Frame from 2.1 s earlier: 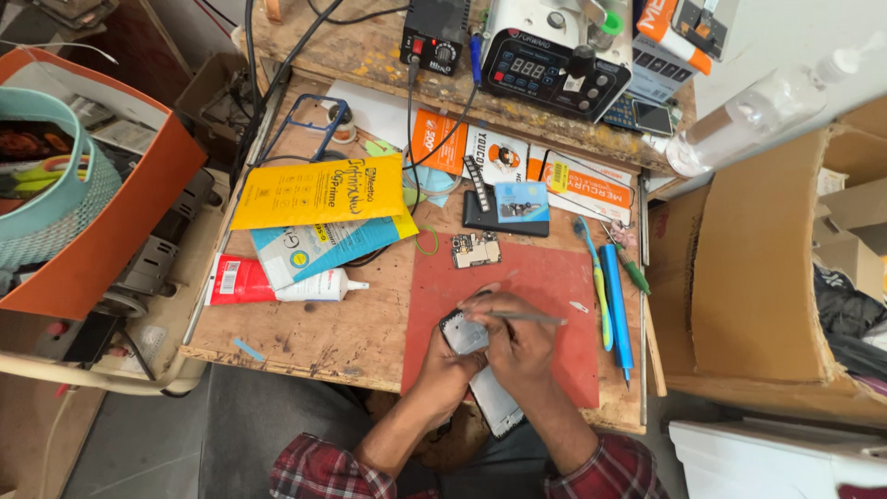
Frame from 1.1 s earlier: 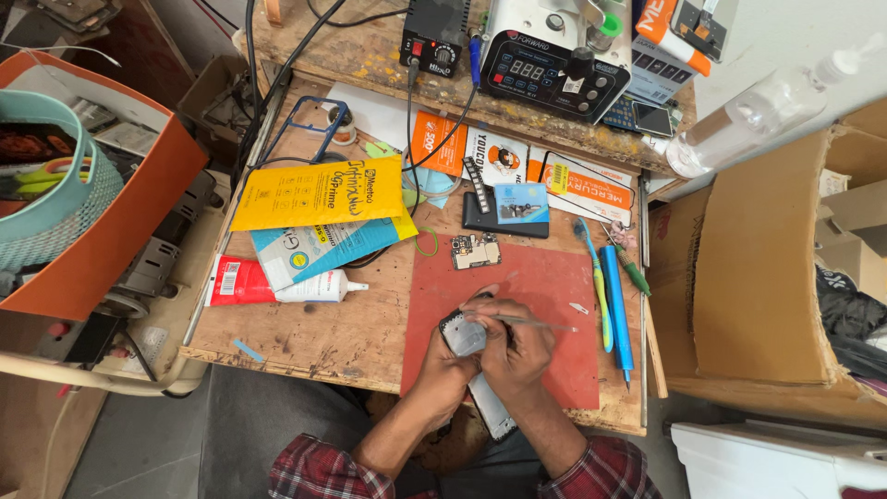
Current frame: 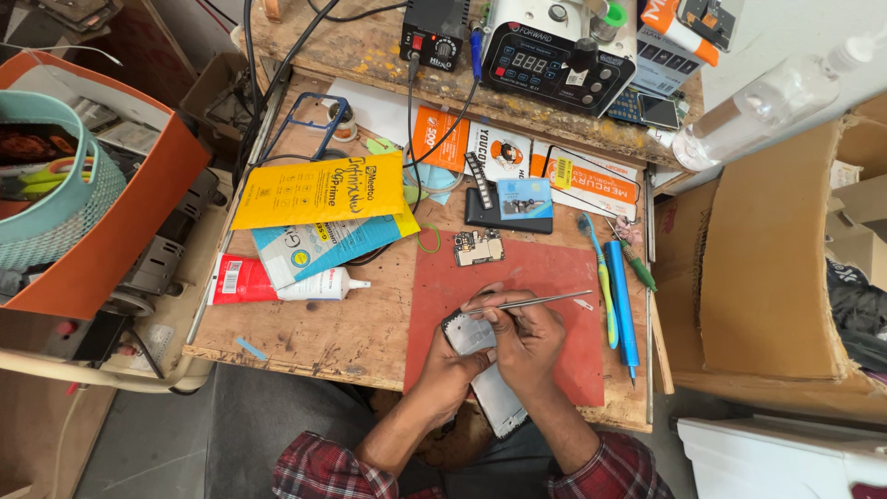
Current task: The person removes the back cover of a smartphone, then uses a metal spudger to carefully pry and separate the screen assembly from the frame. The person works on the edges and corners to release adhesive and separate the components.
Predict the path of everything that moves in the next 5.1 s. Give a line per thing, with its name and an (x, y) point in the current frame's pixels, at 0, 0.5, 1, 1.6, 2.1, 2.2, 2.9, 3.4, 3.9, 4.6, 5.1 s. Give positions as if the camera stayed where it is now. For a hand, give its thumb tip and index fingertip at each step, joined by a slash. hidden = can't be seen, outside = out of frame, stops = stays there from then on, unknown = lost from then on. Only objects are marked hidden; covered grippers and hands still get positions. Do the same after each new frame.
slim metal prying tool: (529, 301) (530, 301) (529, 301) (529, 299) (529, 300) (530, 300) (532, 294) (523, 281) (493, 247) (517, 268) (536, 299)
left hand: (495, 353)/(494, 294) (494, 351)/(498, 316) (492, 355)/(494, 311) (493, 353)/(495, 318) (492, 354)/(493, 310) (493, 354)/(494, 308) (493, 353)/(495, 319) (495, 355)/(496, 322) (495, 356)/(492, 322) (498, 356)/(495, 327) (502, 361)/(507, 329)
right hand: (487, 307)/(488, 303) (487, 305)/(487, 300) (488, 304)/(487, 300) (490, 302)/(487, 299) (491, 304)/(487, 298) (490, 304)/(486, 299) (492, 300)/(490, 297) (488, 292)/(486, 291) (472, 273)/(472, 280) (489, 287)/(484, 287) (497, 309)/(496, 305)

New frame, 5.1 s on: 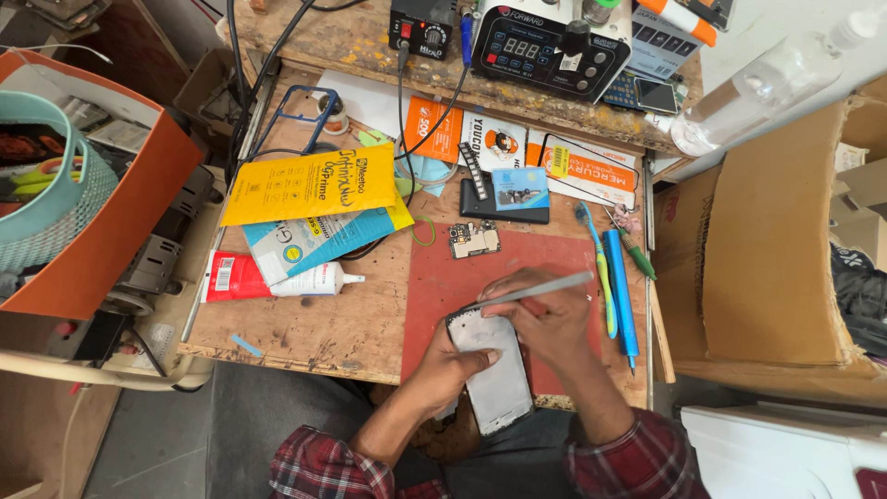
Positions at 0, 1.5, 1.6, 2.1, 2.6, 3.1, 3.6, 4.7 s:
smartphone frame with silver inner plate: (491, 369) (491, 391) (491, 391) (489, 363) (483, 360) stops
slim metal prying tool: (531, 291) (534, 269) (528, 274) (555, 312) (516, 348) (517, 351) (517, 357) (522, 367)
left hand: (499, 355)/(503, 322) (498, 384)/(532, 331) (497, 383)/(530, 330) (492, 358)/(494, 291) (485, 348)/(474, 286) (488, 347)/(475, 286) (487, 347)/(475, 286) (484, 360)/(481, 289)
right hand: (491, 302)/(491, 298) (506, 303)/(505, 301) (503, 307)/(502, 304) (522, 306)/(529, 296) (474, 333)/(482, 329) stops

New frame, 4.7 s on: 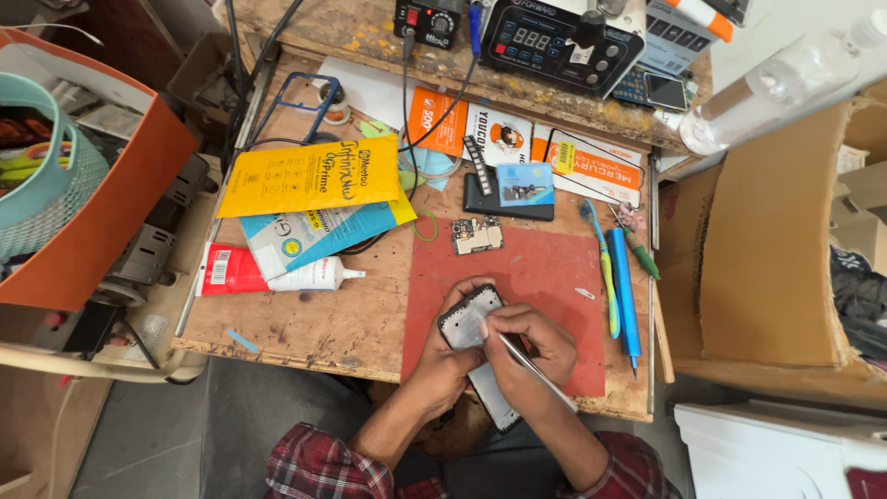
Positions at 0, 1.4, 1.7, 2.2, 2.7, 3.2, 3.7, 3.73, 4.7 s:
slim metal prying tool: (529, 365) (528, 352) (525, 355) (522, 345) (525, 335) (524, 332) (526, 336) (526, 337) (516, 332)
left hand: (490, 356)/(488, 283) (500, 347)/(492, 281) (502, 350)/(490, 281) (509, 348)/(495, 284) (504, 353)/(497, 287) (504, 352)/(497, 286) (505, 355)/(498, 289) (505, 355)/(498, 289) (495, 360)/(497, 291)
right hand: (482, 325)/(489, 323) (483, 327)/(490, 322) (476, 332)/(484, 328) (471, 342)/(476, 334) (475, 328)/(478, 325) (475, 333)/(477, 331) (476, 328)/(474, 327) (476, 328)/(475, 326) (473, 327)/(465, 325)

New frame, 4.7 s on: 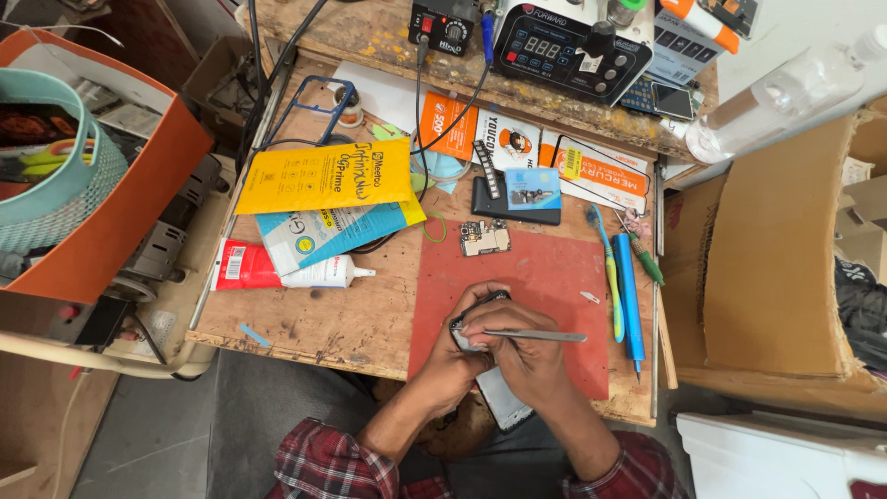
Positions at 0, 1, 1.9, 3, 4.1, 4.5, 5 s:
slim metal prying tool: (523, 334) (527, 324) (523, 319) (503, 326) (506, 354) (530, 339) (621, 302)
left hand: (500, 362)/(504, 294) (500, 361)/(507, 291) (500, 363)/(507, 293) (502, 360)/(505, 297) (521, 357)/(509, 293) (517, 362)/(507, 292) (508, 360)/(510, 296)
right hand: (480, 329)/(472, 327) (482, 322)/(476, 321) (477, 323)/(473, 322) (480, 324)/(468, 325) (492, 356)/(498, 359) (506, 351)/(500, 357) (600, 322)/(591, 317)

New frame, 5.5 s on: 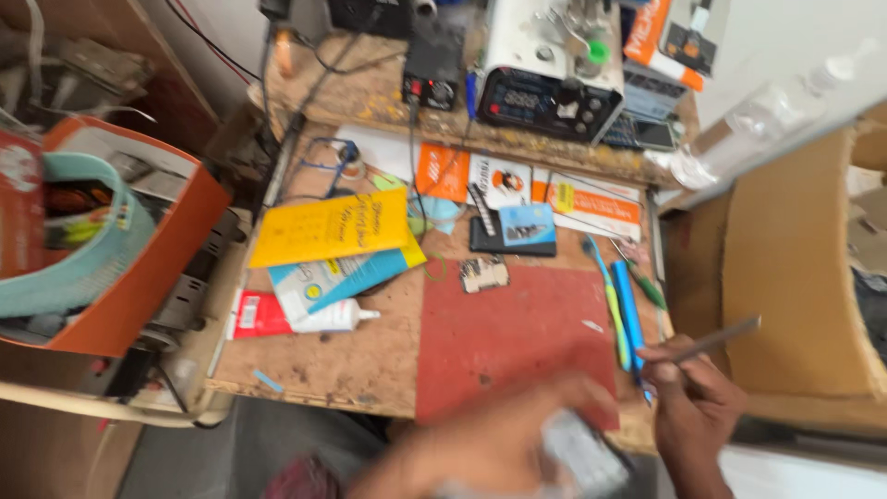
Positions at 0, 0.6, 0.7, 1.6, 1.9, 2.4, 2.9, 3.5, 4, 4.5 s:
smartphone frame with silver inner plate: (579, 457) (490, 376) (486, 380) (490, 385) (489, 384) (490, 384) (484, 385) (482, 385) stops
slim metal prying tool: (700, 345) (643, 402) (651, 385) (585, 383) (585, 380) (572, 385) (533, 381) (568, 345) (536, 351) (529, 346)
left hand: (539, 451)/(572, 384) (522, 397)/(534, 325) (490, 423)/(477, 335) (463, 439)/(448, 354) (461, 442)/(449, 356) (458, 442)/(450, 357) (456, 440)/(447, 357) (451, 442)/(444, 356) stops
right hand: (659, 360)/(646, 359) (606, 373)/(610, 355) (615, 364)/(618, 348) (552, 364)/(554, 354) (553, 360)/(552, 352) (543, 357)/(543, 349) (514, 361)/(509, 359) (543, 340)/(536, 330) (504, 355)/(501, 350) (499, 354)/(502, 347)

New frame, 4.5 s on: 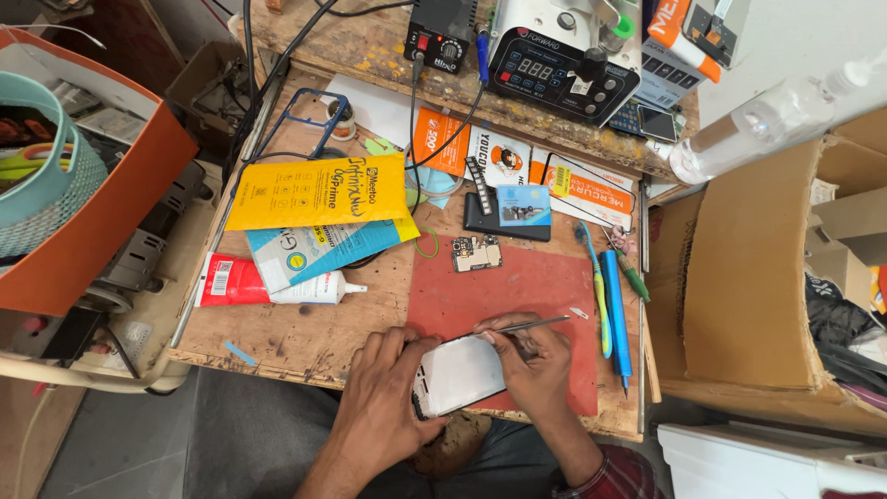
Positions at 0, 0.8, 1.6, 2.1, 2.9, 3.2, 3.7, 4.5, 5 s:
slim metal prying tool: (521, 326) (501, 357) (538, 333) (529, 324) (501, 335) (521, 317) (499, 315) (528, 304) (502, 312)
right hand: (489, 333)/(493, 326) (495, 359)/(478, 348) (517, 328)/(508, 328) (520, 321)/(513, 317) (475, 340)/(479, 335) (490, 328)/(493, 322) (479, 326)/(483, 319) (497, 316)/(500, 310) (482, 321)/(485, 315)

